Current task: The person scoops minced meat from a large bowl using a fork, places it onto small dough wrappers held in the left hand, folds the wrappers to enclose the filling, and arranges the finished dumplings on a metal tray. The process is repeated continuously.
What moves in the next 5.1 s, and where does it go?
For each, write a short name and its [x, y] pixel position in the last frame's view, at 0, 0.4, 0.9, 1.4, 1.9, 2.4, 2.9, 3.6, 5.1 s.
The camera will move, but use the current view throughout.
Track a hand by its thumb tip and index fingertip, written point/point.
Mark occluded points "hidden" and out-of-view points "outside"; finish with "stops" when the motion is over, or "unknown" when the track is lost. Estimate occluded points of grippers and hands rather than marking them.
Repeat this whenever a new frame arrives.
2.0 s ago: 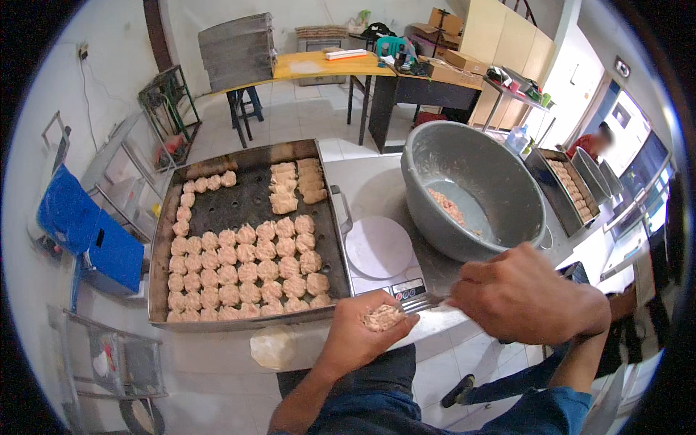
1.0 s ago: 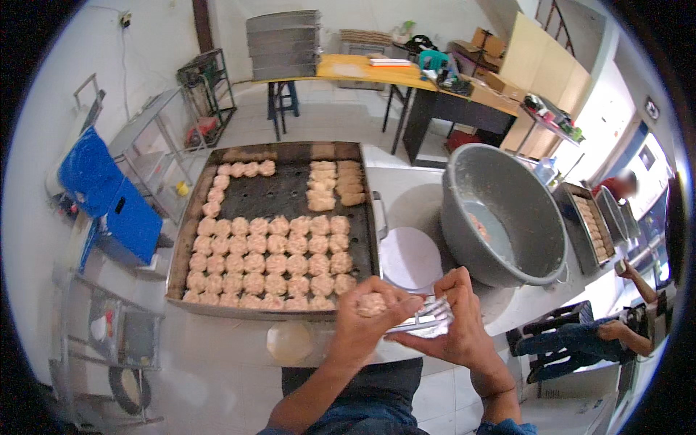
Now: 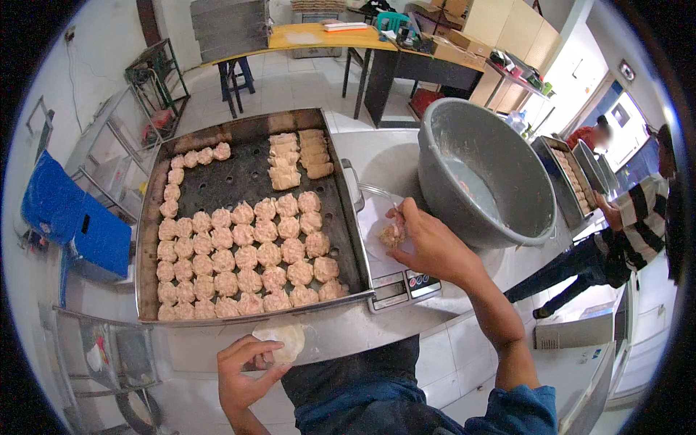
metal fork: [385, 197] [363, 87] [261, 107] [261, 98] outside [482, 182] [463, 201] [488, 191] [488, 229]
meat dumpling in dough wrapper: [389, 234] [337, 163] [247, 144] [243, 146] stops
meat dumpling in dough wrapper: hidden hidden [291, 332] [267, 344] [343, 363] [383, 315] [455, 317] [466, 271] [445, 282]
left hand: [290, 365]/[278, 346] [302, 359]/[289, 344] [301, 356]/[292, 351] [252, 349]/[250, 340] [324, 351]/[350, 344] [383, 305]/[404, 308] [462, 318]/[464, 311] [470, 268]/[469, 255] [430, 276]/[436, 267]
right hand: [396, 248]/[401, 218] [341, 169]/[346, 144] [244, 146]/[261, 134] [249, 135]/[263, 125] [377, 18]/[354, 51] [494, 187]/[506, 186] [479, 196]/[481, 192] [502, 192]/[504, 198] [499, 220]/[503, 223]

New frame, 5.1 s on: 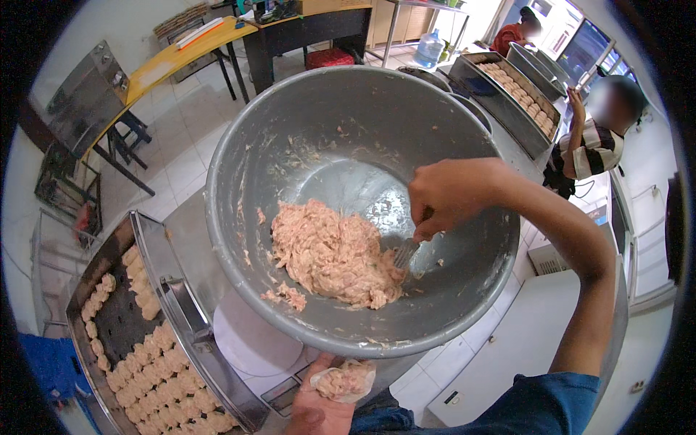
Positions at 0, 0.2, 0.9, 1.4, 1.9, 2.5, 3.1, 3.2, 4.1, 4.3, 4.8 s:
metal fork: [407, 251] [419, 244] outside outside outside outside outside outside outside outside [209, 373]
meat dumpling in dough wrapper: [344, 381] [330, 372] outside outside outside outside outside outside outside outside outside
left hand: [315, 390]/[331, 356] [291, 396]/[298, 382] outside outside outside outside outside outside outside outside outside/[168, 393]
right hand: [420, 233]/[431, 229] [450, 235]/[458, 229] outside outside outside outside outside outside outside/[419, 428] outside [241, 420]/[231, 395]

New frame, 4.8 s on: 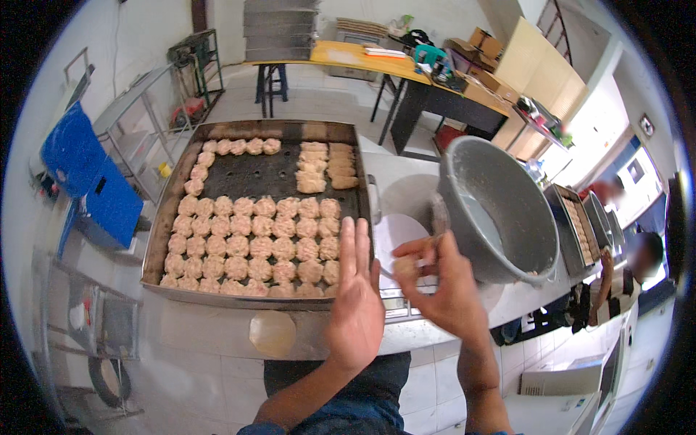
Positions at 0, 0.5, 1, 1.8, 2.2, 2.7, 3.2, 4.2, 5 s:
metal fork: [439, 215] [404, 217] [398, 230] [263, 113] [243, 122] [236, 122] [224, 121] [305, 317] [412, 319]
meat dumpling in dough wrapper: [406, 269] [406, 245] [405, 248] [250, 155] [228, 159] stops
stack of round dough wrappers: [272, 332] [272, 332] [272, 332] [272, 332] [272, 332] [272, 332] [288, 338] [266, 354] [271, 332]
left hand: [355, 283]/[349, 223] [202, 357]/[236, 337] [205, 338]/[221, 318] [247, 354]/[254, 325] [240, 361]/[253, 335] [241, 363]/[251, 335] [295, 357]/[289, 338] [244, 329]/[244, 322] [298, 369]/[294, 343]
right hand: [398, 275]/[418, 246] [416, 253]/[421, 237] [412, 266]/[415, 243] [249, 154]/[263, 143] [238, 167]/[247, 149] [232, 164]/[242, 147] [226, 169]/[245, 152] [289, 355]/[299, 335] [398, 336]/[396, 325]

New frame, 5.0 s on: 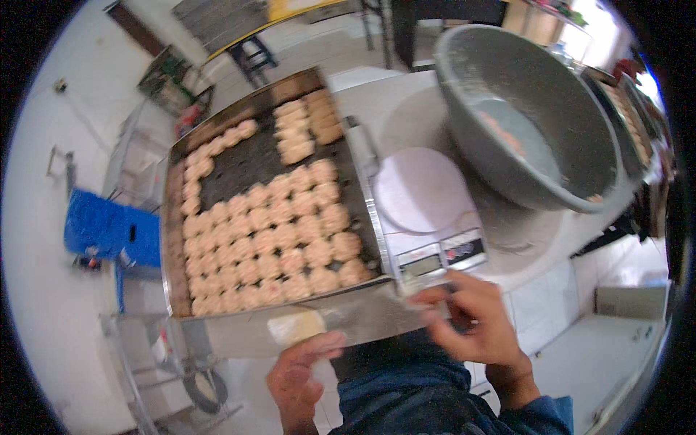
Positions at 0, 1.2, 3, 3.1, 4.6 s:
metal fork: [444, 291] [597, 232] [513, 118] [513, 122] [496, 258]
meat dumpling in dough wrapper: hidden [501, 277] [476, 226] [478, 218] [434, 284]
left hand: [321, 369]/[317, 340] [482, 266]/[501, 255] [440, 228]/[464, 200] [441, 219]/[464, 195] [398, 272]/[447, 248]
right hand: [428, 317]/[424, 302] [628, 253]/[629, 252] [528, 127]/[539, 124] [524, 129]/[537, 125] [542, 250]/[572, 254]

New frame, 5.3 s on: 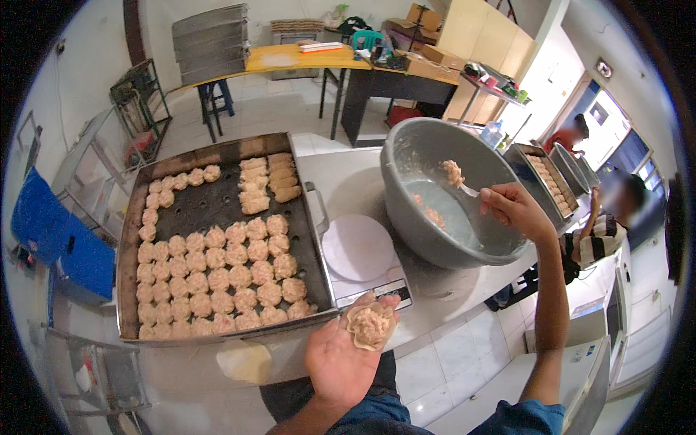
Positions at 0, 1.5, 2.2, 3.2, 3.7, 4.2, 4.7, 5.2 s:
metal fork: [468, 189] [395, 361] [381, 312] [357, 314] [391, 265] [358, 312] [403, 290] [372, 355]
meat dumpling in dough wrapper: [369, 324] [331, 286] [371, 352] [363, 369] [357, 371] [361, 364] [348, 348] [340, 367]
left hand: [333, 319]/[377, 294] [394, 371]/[296, 244] [357, 387]/[349, 289] [377, 414]/[340, 302] [373, 413]/[343, 312] [390, 401]/[345, 311] [346, 362]/[337, 307] [385, 386]/[370, 352]
right hand: [489, 206]/[498, 220] [415, 368]/[410, 380] [409, 306]/[413, 327] [380, 317]/[387, 320] [406, 271]/[409, 287] [383, 308]/[394, 318] [411, 305]/[411, 305] [414, 348]/[413, 337]

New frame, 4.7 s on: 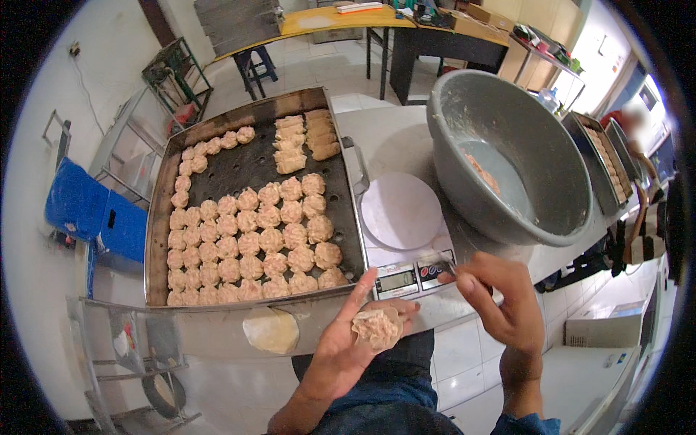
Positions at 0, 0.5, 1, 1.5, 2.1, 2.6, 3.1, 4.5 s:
metal fork: [448, 264] [402, 339] [401, 354] [413, 319] [399, 302] [423, 318] hidden hidden
meat dumpling in dough wrapper: [377, 327] [365, 348] [359, 358] [372, 325] [360, 316] [364, 322] [353, 329] [390, 216]
left hand: [369, 346]/[373, 277] [411, 377]/[402, 334] [409, 368]/[402, 332] [417, 342]/[394, 325] [400, 323]/[382, 304] [402, 338]/[378, 316] [388, 348]/[382, 304] [226, 357]/[213, 310]
right hand: [455, 284]/[456, 283] [451, 337]/[452, 324] [464, 346]/[461, 334] [484, 329]/[482, 309] [458, 314]/[472, 308] [466, 300]/[480, 300] [494, 166]/[506, 172] [396, 239]/[383, 196]

